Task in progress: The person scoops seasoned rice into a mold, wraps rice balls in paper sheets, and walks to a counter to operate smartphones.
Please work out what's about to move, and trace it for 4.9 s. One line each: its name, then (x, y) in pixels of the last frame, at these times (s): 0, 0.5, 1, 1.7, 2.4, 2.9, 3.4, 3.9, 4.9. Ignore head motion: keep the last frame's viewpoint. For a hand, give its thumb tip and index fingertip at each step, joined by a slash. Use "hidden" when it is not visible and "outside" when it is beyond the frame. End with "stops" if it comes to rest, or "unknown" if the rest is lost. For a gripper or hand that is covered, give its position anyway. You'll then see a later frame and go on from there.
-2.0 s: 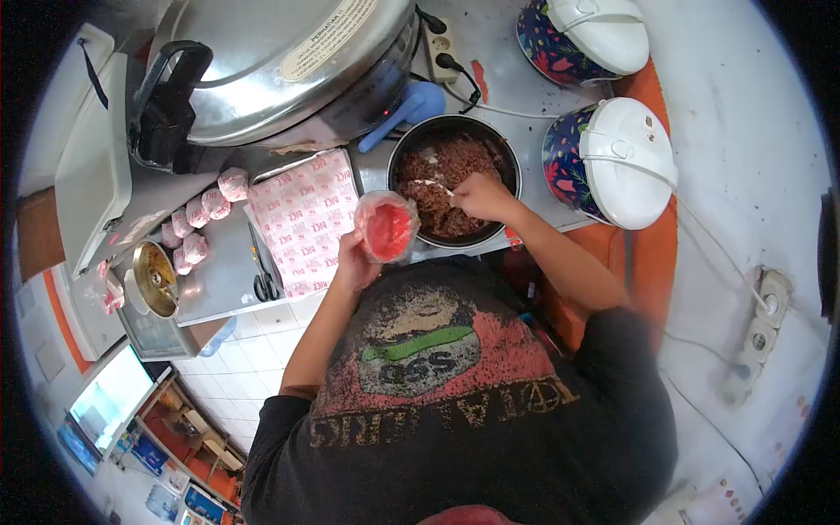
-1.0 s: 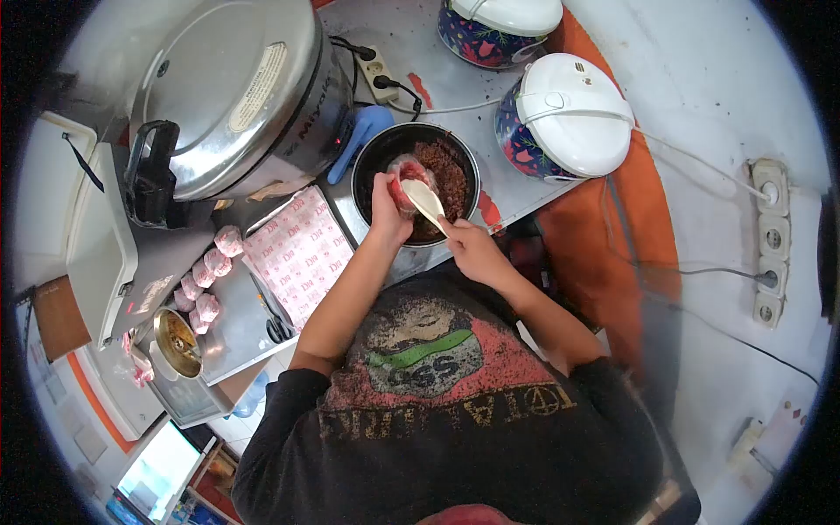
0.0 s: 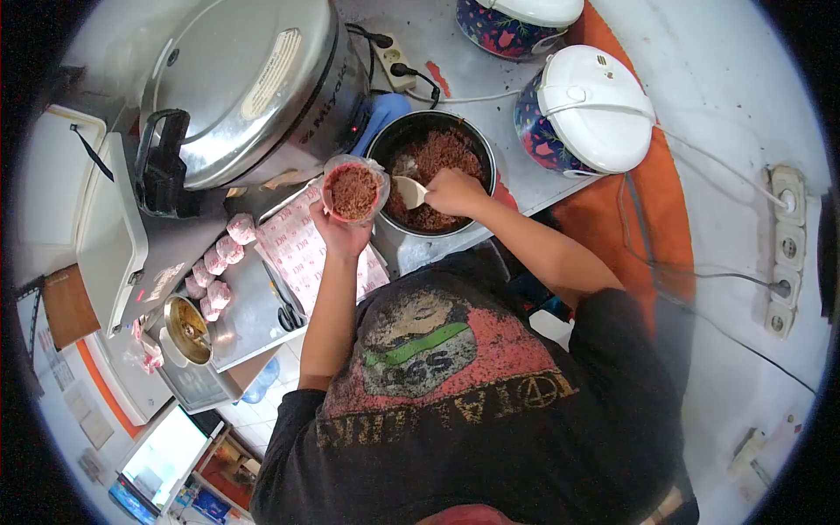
red plastic-lined rice mold: (352, 192) (374, 172) (418, 174) (394, 170) (319, 253) (325, 248) (389, 243) (391, 243) (404, 248)
white rice paddle: (413, 193) (443, 163) (431, 190) (448, 182) (423, 168) stops
pink printed rice wrapper: (299, 255) (299, 255) (299, 255) (299, 255) (299, 255) (299, 255) (311, 256) (308, 256) (313, 274)
molded brown rice ball: hidden hidden hidden (392, 167) hidden hidden (319, 254) (319, 254) hidden
left hand: (319, 197)/(344, 168) (375, 174)/(373, 155) (401, 166)/(428, 154) (360, 176)/(386, 149) (306, 282)/(283, 252) (304, 288)/(285, 260) (291, 254)/(282, 233) (290, 236)/(277, 216) (277, 266)/(272, 258)
right hand: (435, 198)/(438, 198) (462, 187)/(460, 177) (456, 236)/(446, 212) (462, 232)/(455, 216) (341, 245)/(336, 227) (306, 273)/(294, 256) (353, 268)/(347, 241) (350, 252)/(339, 235) (348, 279)/(316, 260)

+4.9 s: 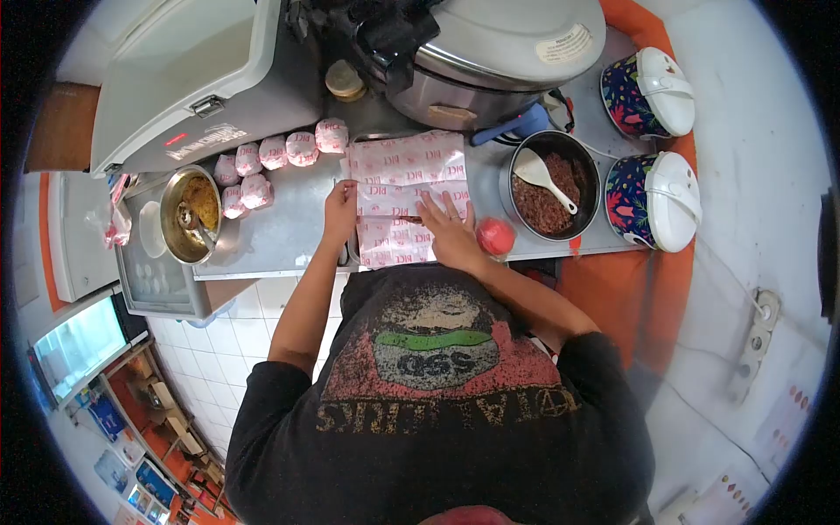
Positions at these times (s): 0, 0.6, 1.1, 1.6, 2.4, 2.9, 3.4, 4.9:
white rice paddle: (541, 177) (541, 177) (541, 177) (541, 177) (541, 177) (541, 177) (541, 177) (568, 184)
pink printed rice wrapper: (408, 218) (409, 223) (414, 204) (412, 205) (413, 201) (400, 203) (340, 197) (293, 182)
left hand: (362, 191)/(357, 181) (381, 213)/(378, 203) (393, 190)/(391, 185) (389, 208)/(393, 198) (391, 208)/(393, 203) (390, 226)/(393, 208) (342, 207)/(334, 191) (498, 258)/(493, 220)
right hand: (442, 238)/(422, 205) (424, 225)/(423, 208) (440, 188)/(437, 186) (435, 203)/(432, 195) (433, 186)/(436, 187) (390, 217)/(410, 188) (330, 184)/(356, 168) (590, 193)/(584, 187)

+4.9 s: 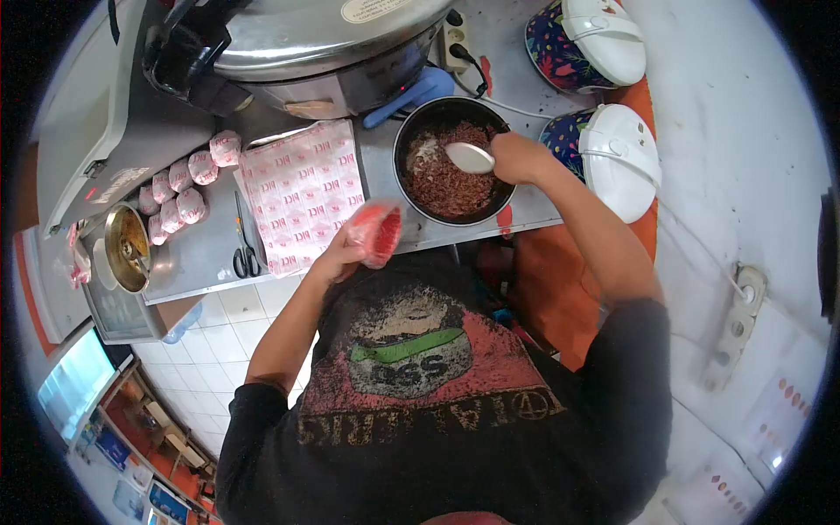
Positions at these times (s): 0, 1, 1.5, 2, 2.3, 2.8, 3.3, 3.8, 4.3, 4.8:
red plastic-lined rice mold: (374, 232) (405, 211) (406, 212) (408, 209) (409, 207) (407, 208) (405, 206) (452, 176) (458, 177) (403, 162)
white rice paddle: (472, 157) (480, 187) (459, 212) (453, 212) (450, 206) (454, 200) (450, 177) (495, 187) (477, 210) (489, 149)
left hand: (374, 261)/(380, 213) (412, 224)/(403, 191) (419, 227)/(409, 190) (419, 223)/(411, 187) (420, 223)/(412, 186) (413, 221)/(406, 186) (411, 218)/(407, 186) (468, 190)/(455, 155) (457, 163)/(484, 164) (386, 149)/(424, 136)
right hand: (497, 165)/(492, 158) (491, 197)/(496, 193) (481, 220)/(481, 218) (480, 223)/(477, 220) (478, 217)/(476, 213) (468, 211)/(469, 208) (458, 188)/(455, 191) (497, 212)/(488, 209) (489, 256)/(488, 231) (504, 172)/(503, 168)

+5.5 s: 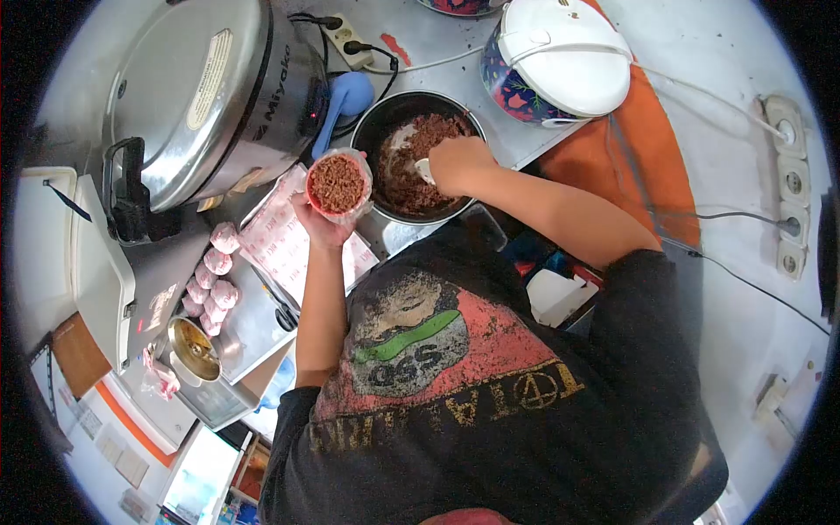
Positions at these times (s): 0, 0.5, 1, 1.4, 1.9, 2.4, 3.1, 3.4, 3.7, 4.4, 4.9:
red plastic-lined rice mold: (337, 185) (340, 186) (341, 177) (398, 145) (404, 150) (401, 143) (385, 153) (324, 189) (272, 261) (288, 256) (315, 224)
white rice paddle: (425, 169) (401, 166) (402, 145) (417, 146) (439, 174) (428, 154) (402, 160) (434, 142) (411, 148) (424, 129) (424, 129)
molded brown rice ball: hidden hidden hidden hidden hidden hidden hidden (325, 186) (315, 205) (300, 235) (292, 253)
left hand: (305, 188)/(339, 153) (307, 190)/(338, 158) (306, 188)/(328, 151) (388, 149)/(391, 116) (378, 142)/(406, 124) (377, 152)/(396, 122) (356, 161)/(379, 126) (292, 203)/(319, 164) (278, 260)/(265, 247) (302, 291)/(264, 257) (270, 249)/(258, 230)
right hand: (448, 177)/(449, 172) (404, 185)/(406, 193) (418, 158)/(415, 171) (432, 190)/(431, 161) (466, 211)/(461, 187) (444, 199)/(444, 173) (413, 213)/(412, 185) (433, 170)/(429, 168) (411, 171)/(413, 153) (290, 268)/(278, 246) (307, 240)/(305, 208)

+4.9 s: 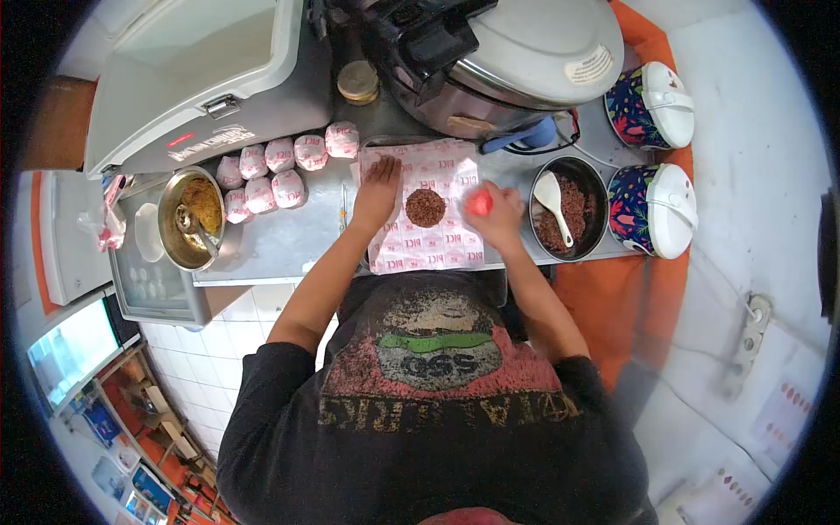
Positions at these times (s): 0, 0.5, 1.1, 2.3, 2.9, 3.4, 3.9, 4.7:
red plastic-lined rice mold: (480, 202) (495, 206) (510, 210) stops
pink printed rice wrapper: (423, 207) (428, 206) (423, 224) (426, 216) (424, 208) (426, 217) (424, 205) (395, 203)
left hand: (390, 185)/(396, 161) (412, 178)/(410, 172) (380, 212)/(372, 199) (424, 217)/(423, 196) (402, 198)/(399, 197) (405, 232)/(406, 216) (403, 205)/(405, 204) (387, 230)/(392, 216)
right hand: (465, 209)/(482, 184) (489, 191)/(489, 166) (453, 239)/(433, 209) (440, 217)/(438, 211) (448, 198)/(446, 195) (460, 221)/(451, 207) (444, 177)/(445, 173) (382, 213)/(400, 183)

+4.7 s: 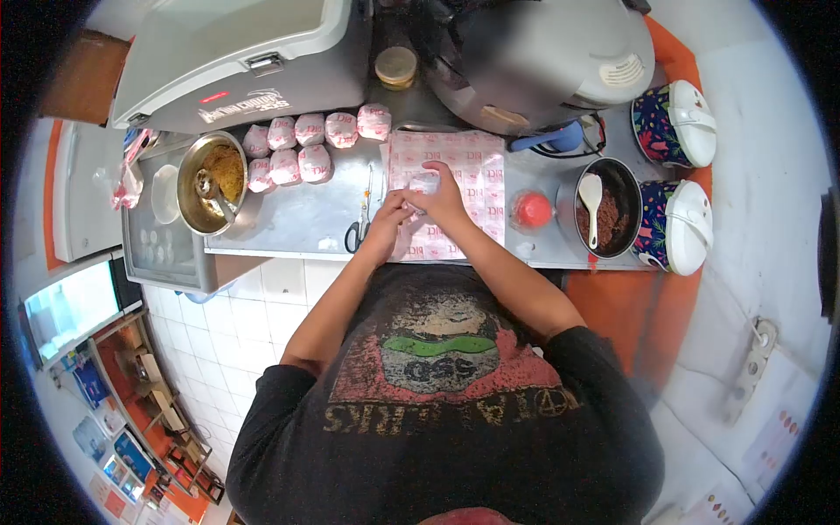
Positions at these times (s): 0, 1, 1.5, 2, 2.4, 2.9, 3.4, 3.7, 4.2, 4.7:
red plastic-lined rice mold: (532, 210) (532, 209) (530, 207) (531, 207) (537, 219) (513, 225) (585, 255) (572, 237) (572, 246) (566, 224)
white rice paddle: (591, 202) (591, 202) (591, 202) (591, 202) (591, 202) (592, 195) (598, 194) (599, 220) (569, 220) (578, 205)
pink printed rice wrapper: (421, 188) (340, 161) stops
black-handled scissors: (361, 220) (361, 220) (364, 217) (392, 111) hidden hidden hidden hidden hidden hidden
left hand: (411, 212)/(417, 199) (335, 173)/(328, 185) (375, 241)/(347, 215) (413, 134)/(385, 118) (405, 80)/(399, 75) (513, 185)/(540, 216) (603, 256)/(601, 247) (593, 237)/(586, 217) (590, 244)/(575, 210) (580, 209)/(571, 201)
right hand: (408, 194)/(429, 167) (520, 211)/(535, 193) (520, 214)/(539, 192) (520, 214)/(541, 194) (526, 227)/(547, 203) (608, 212)/(606, 212) (623, 215)/(620, 209) (627, 228)/(626, 227) (602, 232)/(600, 229) (608, 214)/(604, 221)

